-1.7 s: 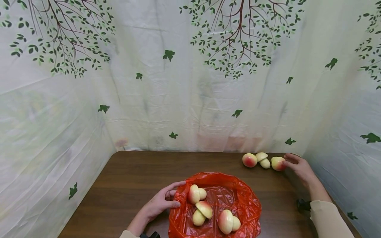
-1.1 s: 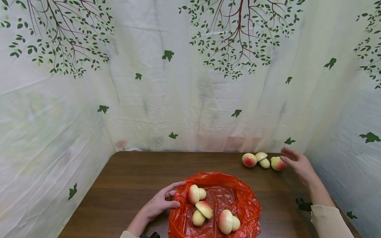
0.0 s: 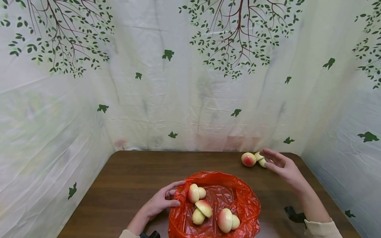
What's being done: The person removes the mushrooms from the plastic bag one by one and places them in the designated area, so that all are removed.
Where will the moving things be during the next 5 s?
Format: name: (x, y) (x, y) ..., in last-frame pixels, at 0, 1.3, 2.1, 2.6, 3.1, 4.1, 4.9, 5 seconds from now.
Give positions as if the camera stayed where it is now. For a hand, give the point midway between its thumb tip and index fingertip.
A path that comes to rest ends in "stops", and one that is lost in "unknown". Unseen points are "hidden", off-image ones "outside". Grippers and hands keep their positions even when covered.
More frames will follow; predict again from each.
yellow toy mushroom with red-tinged cap: (228, 221) (228, 221) (228, 221) (228, 221) (227, 220) (228, 201) (240, 182) (243, 179)
right hand: (258, 157) (234, 184) (220, 203) (218, 212) (218, 215) (221, 194) (234, 176) (238, 173)

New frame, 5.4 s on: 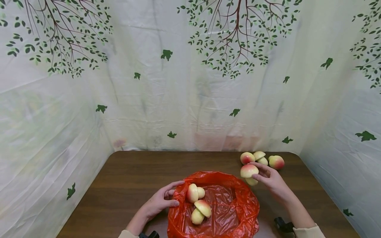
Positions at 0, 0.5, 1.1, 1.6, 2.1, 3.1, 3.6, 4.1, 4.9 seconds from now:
yellow toy mushroom with red-tinged cap: (250, 174) (255, 171) stops
right hand: (245, 168) (251, 164) (252, 164) (250, 165) (249, 166) (249, 166) (249, 165) (251, 163) (247, 160)

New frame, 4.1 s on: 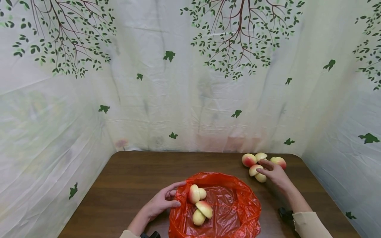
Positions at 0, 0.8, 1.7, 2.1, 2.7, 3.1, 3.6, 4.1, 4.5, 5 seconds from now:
right hand: (253, 164) (249, 161) (232, 169) (224, 175) (212, 187) (205, 195) (201, 201) (199, 204) (198, 207) (197, 209)

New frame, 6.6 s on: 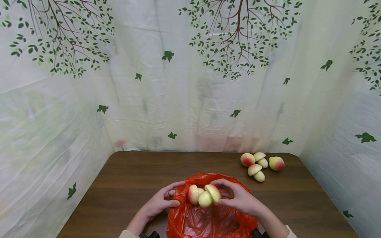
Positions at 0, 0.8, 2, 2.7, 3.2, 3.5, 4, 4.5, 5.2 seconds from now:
yellow toy mushroom with red-tinged cap: (210, 196) (224, 181) (249, 166) (262, 162) (268, 162) (270, 162) (273, 166) (273, 170) (273, 172)
right hand: (207, 192) (222, 178) (248, 164) (261, 161) (267, 161) (270, 161) (272, 165) (273, 168) (272, 170)

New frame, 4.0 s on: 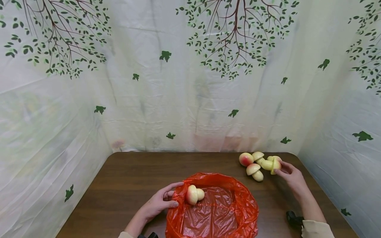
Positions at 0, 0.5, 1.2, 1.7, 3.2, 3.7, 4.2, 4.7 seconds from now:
right hand: (271, 165) (271, 167) (270, 169) (268, 170) (261, 158) (246, 160) (225, 169) (196, 176)

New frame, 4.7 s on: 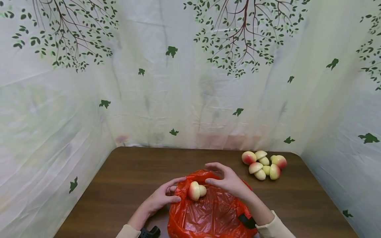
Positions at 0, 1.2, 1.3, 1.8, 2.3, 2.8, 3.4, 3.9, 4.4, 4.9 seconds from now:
yellow toy mushroom with red-tinged cap: (197, 190) (197, 192) (197, 192) (199, 189) (210, 180) (220, 176) (239, 173) (256, 174) (263, 177) (268, 177)
right hand: (200, 172) (188, 189) (188, 190) (191, 185) (203, 178) (213, 174) (233, 169) (249, 170) (257, 173) (262, 174)

